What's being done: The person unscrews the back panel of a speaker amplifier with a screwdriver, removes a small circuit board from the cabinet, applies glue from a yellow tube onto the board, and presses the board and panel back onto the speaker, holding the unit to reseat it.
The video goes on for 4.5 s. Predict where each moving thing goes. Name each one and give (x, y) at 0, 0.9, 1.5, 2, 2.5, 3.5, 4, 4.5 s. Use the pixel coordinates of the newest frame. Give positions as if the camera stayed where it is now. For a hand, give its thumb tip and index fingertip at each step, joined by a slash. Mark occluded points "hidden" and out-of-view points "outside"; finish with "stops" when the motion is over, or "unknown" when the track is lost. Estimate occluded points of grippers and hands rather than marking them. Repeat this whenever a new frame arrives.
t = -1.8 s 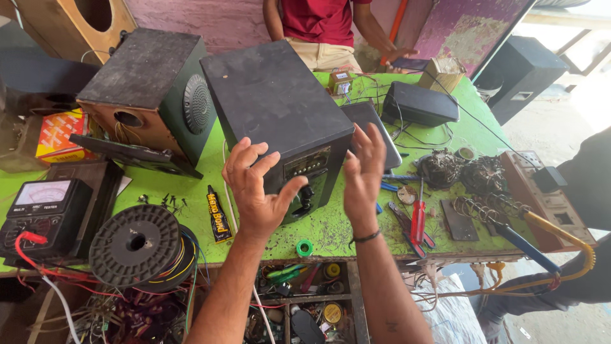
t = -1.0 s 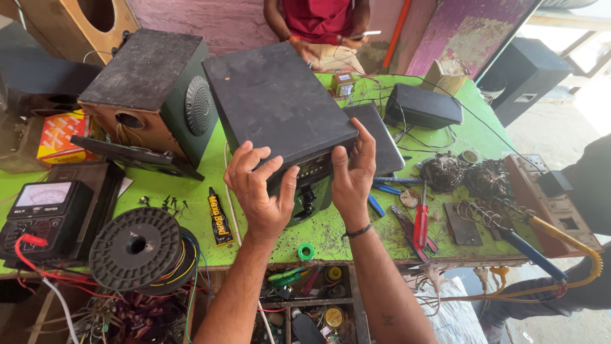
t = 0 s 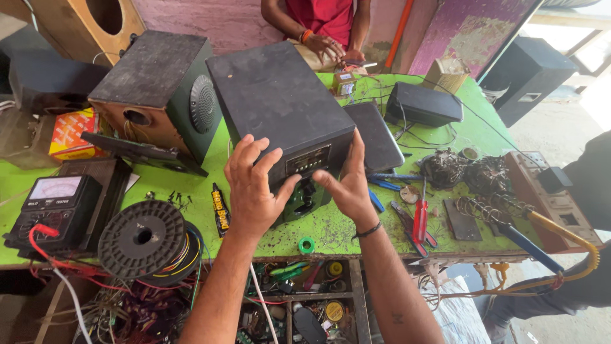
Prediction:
left hand: (299, 179)/(276, 151) (299, 175)/(277, 150) (294, 164)/(277, 156) (292, 163)/(277, 156) (303, 159)/(284, 149) (323, 149)/(302, 143) (312, 153)/(300, 140) (314, 155)/(301, 140)
right hand: (315, 172)/(351, 124) (325, 148)/(342, 123) (333, 143)/(343, 125) (332, 150)/(343, 126) (358, 143)/(342, 128) (333, 160)/(335, 139) (317, 152)/(334, 133) (328, 153)/(349, 126)

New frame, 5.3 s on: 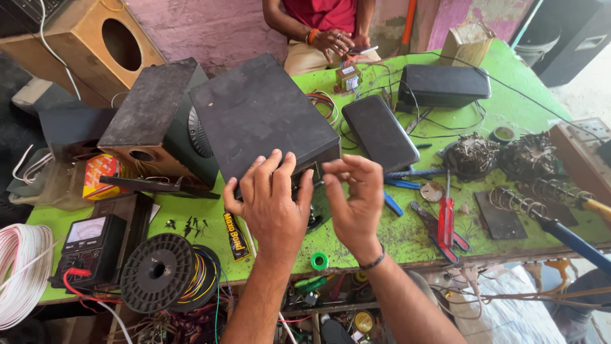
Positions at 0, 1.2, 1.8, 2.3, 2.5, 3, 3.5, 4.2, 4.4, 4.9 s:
right hand: (331, 174)/(349, 156) (319, 186)/(333, 166) (331, 167)/(343, 155) (320, 167)/(329, 159) (320, 168)/(330, 166) (321, 169)/(330, 167) (319, 169)/(331, 171) (337, 157)/(346, 161) (329, 167)/(340, 168) (323, 169)/(334, 167)

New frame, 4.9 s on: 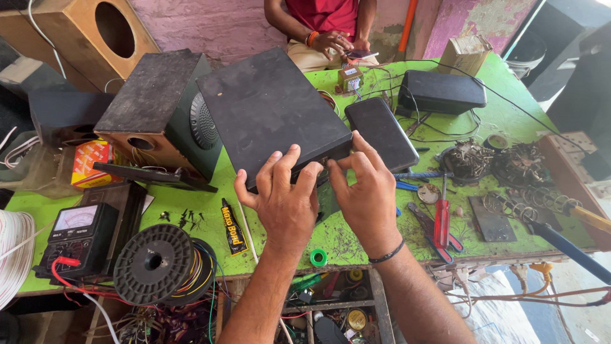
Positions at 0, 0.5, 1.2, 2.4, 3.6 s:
left hand: (313, 171)/(316, 169) (313, 172)/(317, 169) (312, 170)/(317, 169) (318, 167)/(302, 148) (292, 178)/(259, 164)
right hand: (331, 164)/(342, 163) (330, 161)/(342, 163) (344, 160)/(349, 157) (325, 162)/(342, 128) (327, 157)/(341, 134)

